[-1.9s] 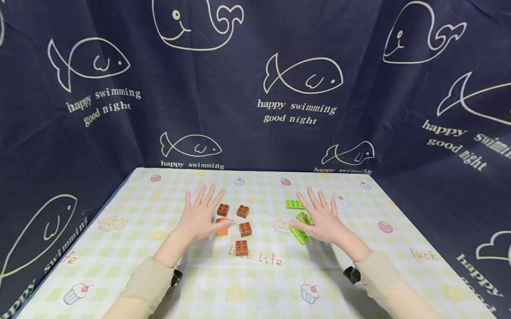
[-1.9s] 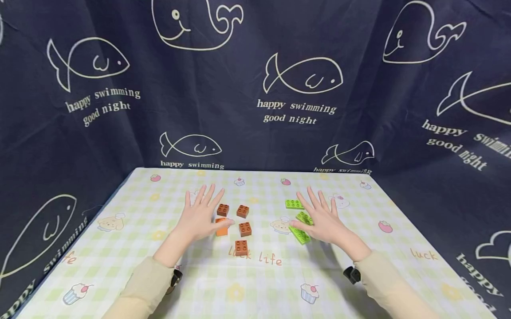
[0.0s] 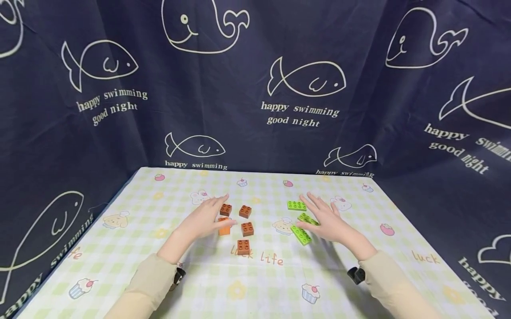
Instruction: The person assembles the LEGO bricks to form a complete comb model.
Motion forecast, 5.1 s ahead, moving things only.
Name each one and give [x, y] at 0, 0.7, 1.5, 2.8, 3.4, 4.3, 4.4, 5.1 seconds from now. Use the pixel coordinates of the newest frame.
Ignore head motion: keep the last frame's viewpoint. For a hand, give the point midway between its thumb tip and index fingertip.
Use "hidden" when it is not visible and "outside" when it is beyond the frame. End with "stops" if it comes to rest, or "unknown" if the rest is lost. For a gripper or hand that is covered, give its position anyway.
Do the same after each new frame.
left hand: [236, 209] [230, 214] [230, 221] [227, 225] [227, 226] [227, 228] [227, 228] [230, 232]
right hand: [304, 210] [296, 208] [278, 217] [252, 233] [246, 241] [244, 251] [244, 250] [252, 242]

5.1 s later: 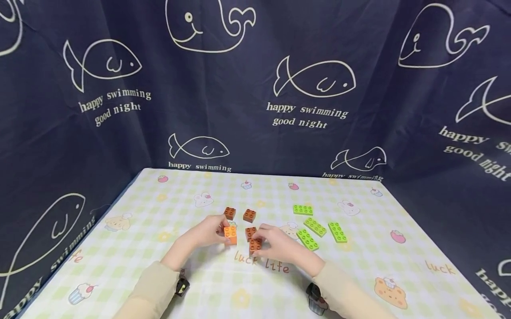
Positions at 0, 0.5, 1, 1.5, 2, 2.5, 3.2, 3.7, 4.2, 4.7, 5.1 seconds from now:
orange square brick: [231, 236] [241, 239] [254, 240] [262, 243] [266, 246] [263, 246] [262, 248] [264, 251] stops
brown square brick: [255, 246] [268, 239] [277, 238] [286, 238] [288, 239] [282, 237] [270, 238] [266, 240] stops
left hand: [233, 237] [244, 241] [258, 242] [265, 245] [269, 248] stops
right hand: [256, 248] [269, 240] [279, 239] [288, 239] [290, 239] [284, 238] [273, 239] [269, 240] stops

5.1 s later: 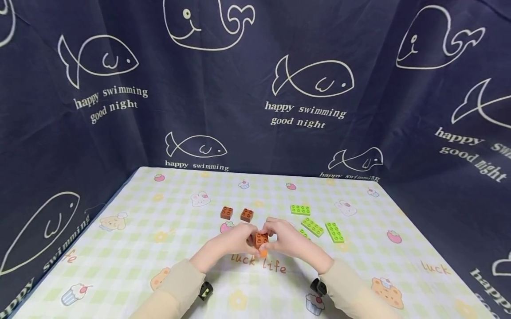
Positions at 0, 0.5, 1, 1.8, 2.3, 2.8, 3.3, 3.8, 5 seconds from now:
right hand: [265, 244] [266, 244] [266, 244] [275, 227] [288, 225] [299, 226] [306, 233] [308, 238] [306, 242]

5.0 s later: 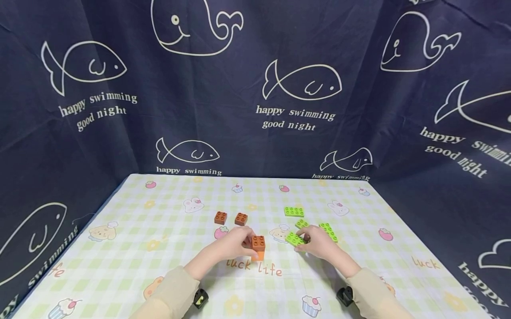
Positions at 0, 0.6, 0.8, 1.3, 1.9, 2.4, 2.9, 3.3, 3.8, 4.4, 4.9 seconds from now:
lime green rectangular plate: [297, 241] [297, 241] [298, 240] [300, 232] [298, 228] [295, 228] [290, 227] [284, 227] [276, 231] [269, 236] [266, 239]
right hand: [300, 244] [302, 244] [303, 244] [305, 234] [303, 229] [299, 228] [294, 226] [287, 227] [279, 232] [272, 236] [268, 239]

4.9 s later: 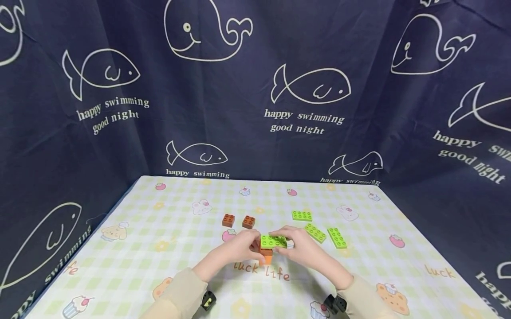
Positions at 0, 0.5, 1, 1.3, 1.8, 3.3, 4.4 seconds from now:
left hand: [269, 256] [269, 256] [269, 256] [268, 256] [268, 257] [263, 242] [260, 236]

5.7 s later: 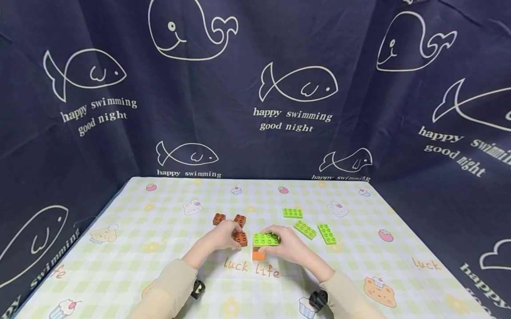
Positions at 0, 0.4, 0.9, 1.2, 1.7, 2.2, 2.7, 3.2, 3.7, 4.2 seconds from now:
brown square brick: [240, 239] [241, 237] [242, 237] [243, 234] [246, 231] [250, 224] [254, 227] [258, 231] [259, 234] [260, 235]
left hand: [246, 242] [247, 240] [247, 239] [248, 236] [252, 232] [255, 225] [259, 227] [264, 232] [265, 235] [267, 237]

